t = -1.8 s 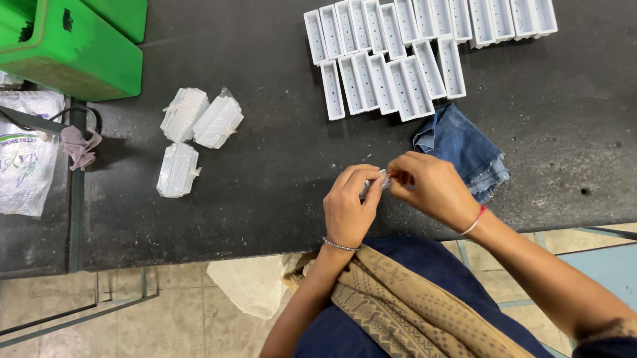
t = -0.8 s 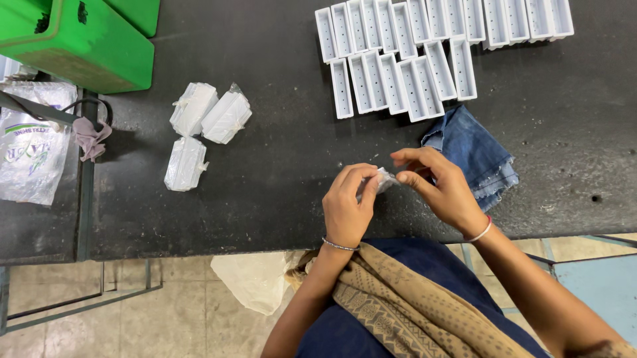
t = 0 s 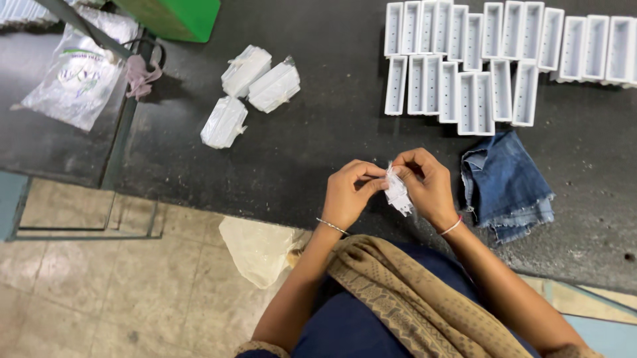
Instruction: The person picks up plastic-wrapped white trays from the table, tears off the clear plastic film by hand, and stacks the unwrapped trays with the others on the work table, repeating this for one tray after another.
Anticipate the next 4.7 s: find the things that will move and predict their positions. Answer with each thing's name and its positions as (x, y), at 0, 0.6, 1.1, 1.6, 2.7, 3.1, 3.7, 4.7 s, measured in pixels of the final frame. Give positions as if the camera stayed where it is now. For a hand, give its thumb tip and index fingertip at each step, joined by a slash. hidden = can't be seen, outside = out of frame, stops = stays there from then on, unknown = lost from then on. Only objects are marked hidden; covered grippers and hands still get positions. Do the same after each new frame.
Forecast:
white plastic tray: (400, 189) (386, 195) (377, 188) (372, 171) (379, 184) (379, 193) (385, 187) (397, 217)
white plastic tray: (395, 196) (373, 203) (370, 206) (366, 191) (367, 201) (350, 199) (356, 190) (380, 206)
clear plastic film: (397, 188) (354, 201) (321, 210) (323, 192) (315, 212) (309, 213) (328, 197) (359, 190)
left hand: (386, 180)/(383, 172) (372, 185)/(370, 178) (352, 181)/(350, 179) (335, 164)/(339, 164) (364, 180)/(352, 167) (350, 166)/(347, 169) (353, 153)/(351, 151) (362, 181)/(364, 184)
right hand: (397, 168)/(399, 167) (393, 167)/(393, 165) (365, 193)/(369, 185) (388, 181)/(391, 180) (373, 166)/(378, 150) (376, 192)/(375, 181) (389, 175)/(379, 154) (399, 202)/(401, 191)

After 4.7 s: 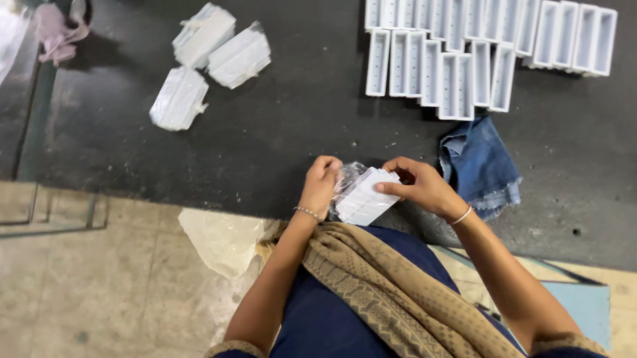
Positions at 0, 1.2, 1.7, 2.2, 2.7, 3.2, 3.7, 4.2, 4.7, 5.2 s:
white plastic tray: (374, 202) (521, 90) (518, 77) stops
white plastic tray: (358, 192) (371, 167) (415, 149) (538, 95) hidden hidden hidden hidden hidden hidden
clear plastic film: (348, 182) (482, 197) (482, 197) (423, 173) (310, 180) (228, 255) hidden hidden hidden hidden
white plastic tray: (235, 51) (235, 51) (235, 51) (235, 51) (235, 51) (235, 51) (235, 51) (235, 51) (235, 51) (244, 63)
white plastic tray: (245, 64) (245, 64) (245, 64) (245, 64) (245, 64) (245, 64) (245, 64) (245, 64) (245, 64) (251, 78)
clear plastic film: (240, 57) (240, 57) (240, 57) (240, 57) (240, 57) (240, 57) (240, 57) (240, 57) (240, 57) (245, 70)
left hand: (339, 166)/(341, 168) (367, 169)/(368, 168) (402, 158)/(404, 153) (354, 154)/(359, 147) (291, 163)/(291, 151) (303, 204)/(280, 182) (244, 189)/(247, 183) (286, 180)/(288, 177) (296, 161)/(300, 160) (281, 191)/(284, 190)
right hand: (380, 189)/(381, 177) (506, 118)/(522, 114) (430, 156)/(431, 132) (533, 107)/(554, 89) (402, 130)/(408, 108) (297, 194)/(291, 190) (319, 191)/(315, 189) (340, 184)/(337, 183) (262, 118)/(259, 106) (260, 95)/(247, 40)

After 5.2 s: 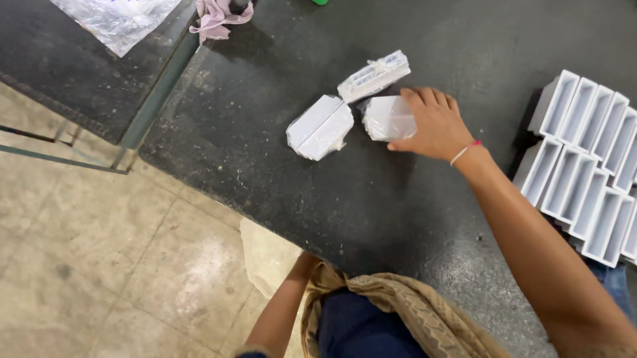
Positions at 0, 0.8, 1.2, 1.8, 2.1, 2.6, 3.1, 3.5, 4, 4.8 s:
white plastic tray: (392, 111) (485, 258) (516, 293) (534, 305) (519, 308) (523, 315) (519, 309) (518, 314) (507, 306) (503, 309)
white plastic tray: (391, 127) (473, 264) (506, 298) (526, 311) (511, 310) (515, 316) (511, 309) (510, 314) (498, 309) (494, 311)
clear plastic film: (390, 118) (480, 261) (513, 295) (532, 308) (517, 309) (520, 314) (515, 306) (514, 312) (505, 306) (501, 309)
left hand: (343, 226)/(344, 224) (480, 271)/(492, 243) (500, 290)/(506, 270) (535, 311)/(543, 291) (515, 300)/(516, 291) (500, 306)/(507, 300) (505, 296)/(510, 294) (502, 302)/(512, 294) (495, 283)/(496, 280) (485, 286)/(487, 285)
right hand: (393, 147)/(405, 90) (483, 270)/(489, 249) (529, 299)/(530, 284) (540, 297)/(548, 293) (516, 312)/(527, 306) (509, 317)/(522, 300) (506, 314)/(517, 299) (504, 313)/(516, 302) (519, 317)/(518, 299) (507, 316)/(518, 314)

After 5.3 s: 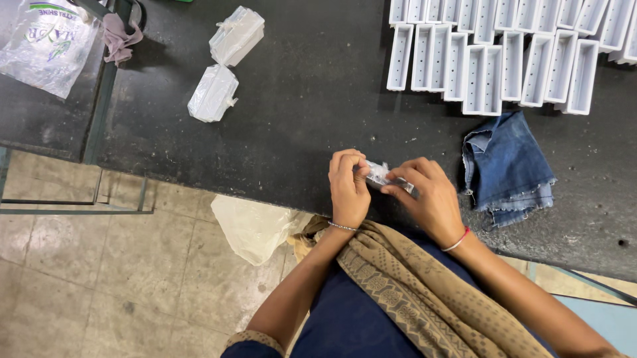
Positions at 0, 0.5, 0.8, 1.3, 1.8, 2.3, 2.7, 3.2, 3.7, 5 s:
white plastic tray: (385, 176) (381, 165) (381, 166) (378, 169) (378, 170) (385, 168) (389, 173) (388, 169) (390, 157) (376, 155)
white plastic tray: (383, 181) (379, 171) (378, 170) (376, 173) (375, 174) (375, 172) (379, 180) (380, 174) (381, 164) (375, 164)
clear plastic film: (384, 176) (381, 168) (380, 167) (378, 171) (378, 171) (382, 168) (384, 175) (384, 170) (386, 160) (375, 156)
left hand: (366, 163)/(362, 163) (362, 163)/(359, 163) (362, 154)/(360, 151) (365, 159)/(362, 158) (366, 157)/(363, 157) (364, 156)/(359, 154) (374, 176)/(372, 164) (373, 168)/(370, 161) (374, 150)/(379, 146) (337, 154)/(330, 151)
right hand: (385, 190)/(392, 178) (397, 183)/(405, 181) (402, 175)/(396, 157) (386, 175)/(379, 162) (398, 167)/(391, 163) (406, 164)/(406, 157) (376, 187)/(376, 167) (394, 172)/(398, 167) (392, 173)/(406, 143) (414, 158)/(422, 154)

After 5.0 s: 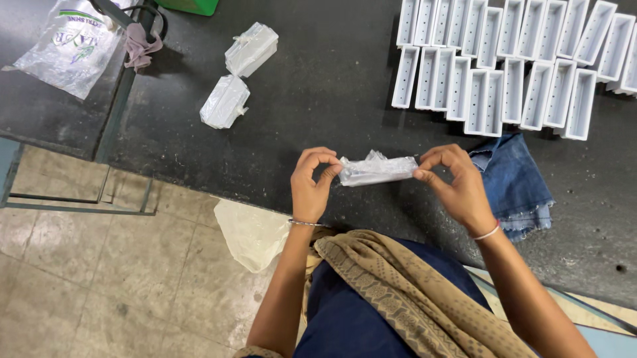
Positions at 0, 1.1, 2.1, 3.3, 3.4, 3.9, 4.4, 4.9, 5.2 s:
white plastic tray: (378, 168) (380, 170) (447, 177) (607, 99) stops
white plastic tray: (377, 177) (372, 179) (373, 168) (440, 181) (444, 181) (489, 193) (544, 181) (625, 125) outside
clear plastic film: (377, 169) (373, 170) (408, 161) (491, 179) (481, 178) (523, 205) (425, 176) (374, 184) (379, 186)
left hand: (341, 165)/(334, 162) (348, 172)/(342, 166) (372, 157)/(367, 141) (417, 155)/(423, 148) (421, 155)/(426, 147) (476, 172)/(482, 167) (385, 141)/(383, 140) (343, 152)/(338, 149) (342, 154)/(337, 151)
right hand: (415, 173)/(423, 169) (393, 196)/(376, 152) (451, 182)/(464, 162) (547, 162)/(540, 155) (570, 165)/(566, 157) (504, 208)/(507, 178) (539, 188)/(548, 167) (620, 103)/outside outside

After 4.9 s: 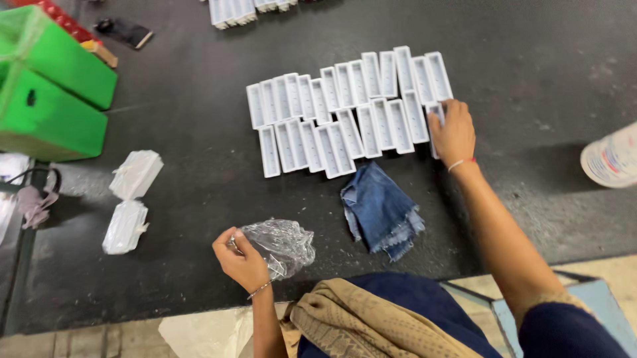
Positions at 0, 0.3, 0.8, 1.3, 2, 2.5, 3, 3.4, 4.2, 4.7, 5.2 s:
white plastic tray: (438, 129) (432, 111) hidden hidden hidden hidden (421, 114) stops
clear plastic film: (279, 248) (281, 249) (246, 255) (190, 341) hidden hidden hidden hidden hidden hidden hidden
plastic-wrapped white tray bundle: (136, 175) (136, 175) (136, 175) (136, 175) (136, 175) (136, 175) (147, 182) (239, 220) (253, 226) (262, 225) (259, 228)
left hand: (238, 232)/(234, 231) (236, 235)/(233, 233) (206, 252)/(200, 248) (188, 341)/(179, 340) (207, 262)/(205, 261) (200, 259)/(199, 259) (204, 268)/(203, 264) (168, 341)/(156, 339) (260, 229)/(251, 213) (264, 228)/(248, 215) (265, 227)/(249, 206)
right hand: (431, 113)/(443, 102) (436, 84)/(441, 85) (262, 234)/(259, 225) (200, 294)/(192, 285) (275, 274)/(275, 271) (212, 234)/(207, 226) (162, 181)/(153, 171) (253, 227)/(247, 211) (259, 228)/(255, 224) (257, 215)/(259, 212) (251, 232)/(246, 226)

